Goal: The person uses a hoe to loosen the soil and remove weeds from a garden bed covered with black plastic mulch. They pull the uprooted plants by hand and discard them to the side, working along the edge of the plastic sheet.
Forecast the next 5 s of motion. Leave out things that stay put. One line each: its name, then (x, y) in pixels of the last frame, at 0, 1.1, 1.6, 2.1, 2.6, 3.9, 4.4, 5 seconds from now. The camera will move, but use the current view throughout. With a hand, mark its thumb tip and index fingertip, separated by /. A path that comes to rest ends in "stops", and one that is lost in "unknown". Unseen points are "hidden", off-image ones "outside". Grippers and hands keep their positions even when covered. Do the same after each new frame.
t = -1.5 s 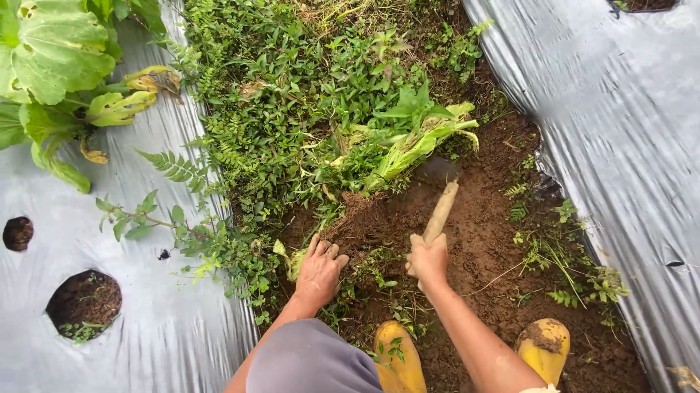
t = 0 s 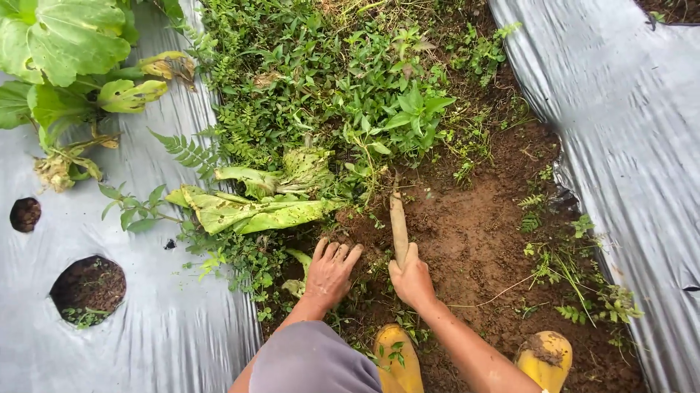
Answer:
short hand hoe with wooden handle: (398, 224) (432, 217) (387, 291) (398, 287) (402, 241) (351, 240) (334, 263) (312, 301)
large yellow-green cabbage leaf with holes: (257, 212) (257, 212) (237, 227) (238, 227) (238, 228) (252, 224) (248, 234) (240, 295)
clump of soil and uprooted weeds: (361, 235) (361, 235) (341, 269) (345, 265) (345, 265) (328, 253) (315, 282) (301, 335)
left hand: (340, 278)/(358, 254) (354, 254)/(350, 234) (336, 309)/(317, 288) (342, 304)/(321, 285) (340, 302)/(318, 286) (337, 282)/(317, 277) (329, 312)/(311, 297) (335, 354)/(323, 360)
right hand: (394, 263)/(402, 257) (410, 255)/(419, 247) (396, 340)/(404, 339) (393, 337)/(402, 337) (389, 289)/(396, 282) (372, 266)/(380, 260) (364, 293)/(370, 285) (362, 332)/(361, 314)

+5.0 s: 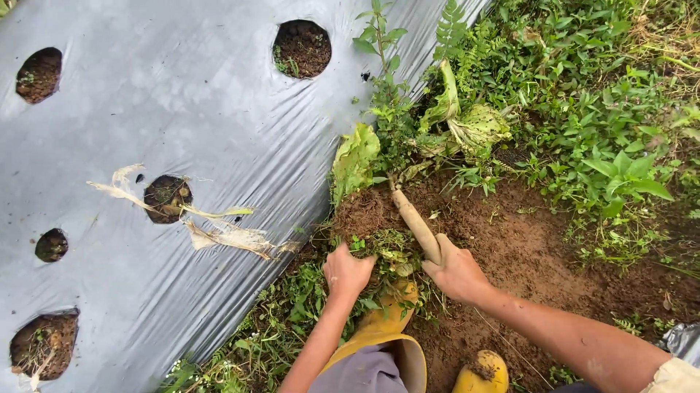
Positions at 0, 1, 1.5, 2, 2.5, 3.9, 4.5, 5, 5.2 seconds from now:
short hand hoe with wooden handle: (411, 216) (427, 223) (524, 225) (541, 278) (541, 273) (486, 260) (424, 250) (436, 233) (420, 231)
large yellow-green cabbage leaf with holes: (355, 160) (379, 159) (397, 193) (387, 183) stops
left hand: (373, 262)/(356, 257) (387, 193)/(364, 164) (405, 222)/(387, 195) (443, 326)/(485, 331) (433, 277)/(435, 272) (438, 238)/(436, 227) (434, 233)/(431, 220) (413, 228)/(407, 198) (411, 239)/(419, 206)
right hand: (424, 270)/(432, 260) (444, 283)/(449, 277) (498, 262)/(503, 264) (516, 288)/(519, 296) (519, 282)/(525, 289) (466, 290)/(467, 291) (426, 297)/(430, 289) (437, 285)/(445, 281) (425, 292)/(436, 283)

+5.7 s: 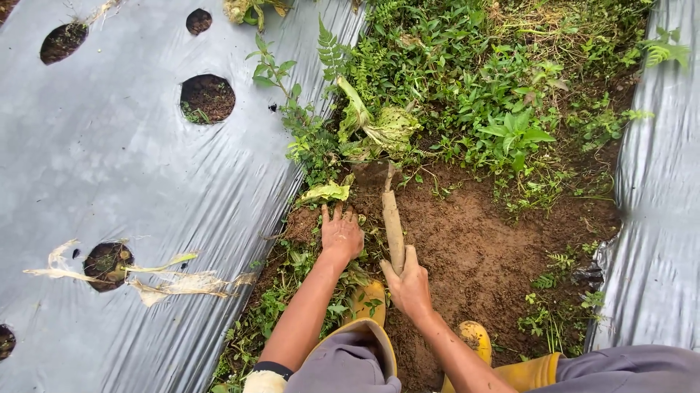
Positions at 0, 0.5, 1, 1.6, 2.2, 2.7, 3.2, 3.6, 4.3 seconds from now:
short hand hoe with wooden handle: (392, 218) (429, 230) (424, 257) stops
large yellow-green cabbage leaf with holes: (326, 193) (326, 193) (326, 193) (326, 193) (326, 193) (341, 195) (351, 202) stops
left hand: (362, 233)/(354, 216) (350, 233)/(349, 213) (307, 241)/(304, 214) (287, 174)/(281, 157) (301, 159)/(306, 149) (328, 182)/(326, 171) (331, 186)/(327, 178) (332, 194)/(328, 184) (344, 199)/(337, 192)
right hand: (382, 266)/(392, 261) (408, 255)/(410, 265) (399, 221)/(417, 211) (353, 115)/(362, 106) (339, 150)/(331, 151) (341, 163)/(344, 165) (344, 157)/(343, 152) (323, 149)/(324, 136) (352, 161)/(360, 158)

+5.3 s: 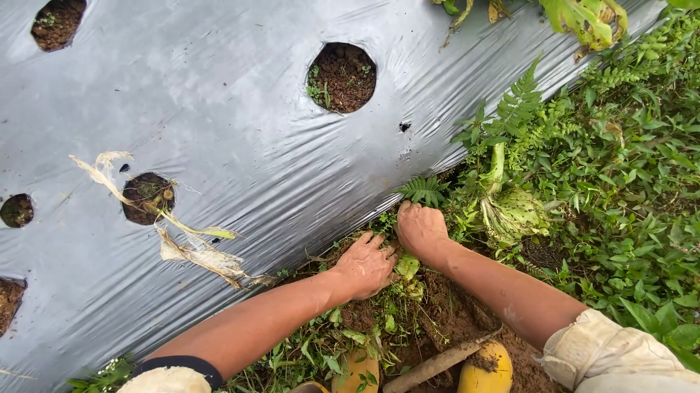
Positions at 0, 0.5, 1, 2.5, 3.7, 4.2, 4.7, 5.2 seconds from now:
short hand hoe with wooden handle: (443, 361) (443, 361) (443, 361) (441, 363) (486, 219) (475, 217) (466, 224) (470, 226)
left hand: (392, 281)/(392, 260) (385, 239)/(396, 242) (394, 271)/(399, 251) (411, 245)/(436, 216) (461, 273)/(441, 239) (450, 291)/(438, 259) (451, 292)/(437, 262) (450, 294)/(437, 266)
right hand: (401, 223)/(413, 219) (431, 247)/(439, 248) (435, 217)/(444, 207) (443, 367)/(436, 359) (494, 250)/(508, 241) (499, 233)/(508, 225) (490, 234)/(497, 223) (485, 235)/(489, 222)

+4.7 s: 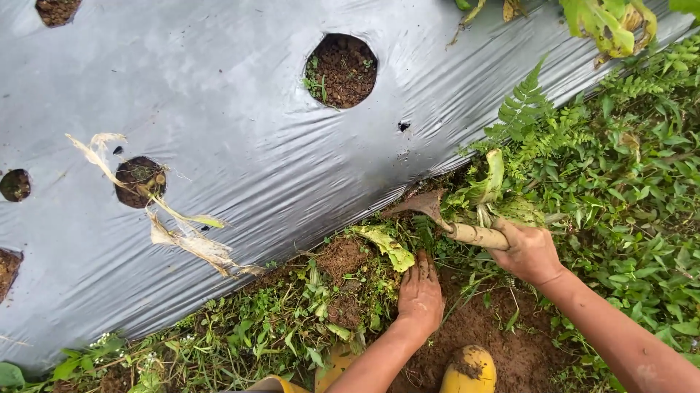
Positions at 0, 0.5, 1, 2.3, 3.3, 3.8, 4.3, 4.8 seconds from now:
short hand hoe with wooden handle: (465, 233) (467, 236) (458, 241) (488, 218) (509, 260) (509, 214) (532, 247) (527, 341)
wilted cabbage plant with thick pale stalk: (500, 201) (500, 201) (500, 201) (500, 201) (507, 230) (499, 231) (507, 232) (516, 301)
left hand: (441, 301)/(430, 269) (440, 303)/(430, 273) (442, 315)/(433, 276) (462, 312)/(449, 275) (463, 296)/(450, 261) (465, 297)/(453, 260) (476, 288)/(459, 250) (481, 324)/(495, 291)
right hand: (486, 246)/(494, 235) (481, 246)/(486, 233) (489, 250)/(495, 243) (519, 230)/(531, 229) (526, 279)/(537, 292) (537, 238)/(543, 238) (518, 292)/(520, 292) (514, 383)/(533, 369)

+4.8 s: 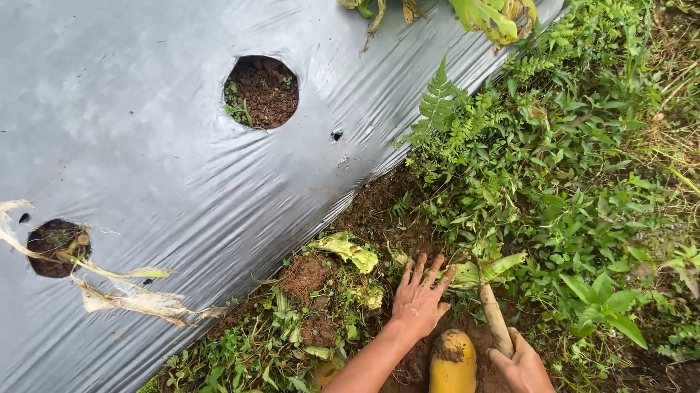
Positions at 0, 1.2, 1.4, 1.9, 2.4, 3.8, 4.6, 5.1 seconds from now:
short hand hoe with wooden handle: (491, 308) (449, 233) (438, 261) (423, 216) (417, 212) (466, 263) (469, 297) (559, 231)
wilted cabbage plant with thick pale stalk: (476, 273) (444, 255) (444, 255) (444, 255) (444, 255) (458, 267) (470, 262) (423, 244)
left hand: (449, 303)/(454, 269) (402, 294)/(404, 265) (401, 295)/(404, 265) (404, 299)/(406, 272) (406, 300)/(408, 270) (405, 296)/(419, 279) (414, 305)/(435, 268) (379, 249)/(382, 240)
right hand: (489, 349)/(504, 330) (442, 275)/(449, 279) (442, 296)/(453, 285) (454, 223)/(459, 216) (443, 217)/(451, 212) (481, 304)/(480, 300) (475, 342)/(485, 320) (523, 269)/(532, 269)

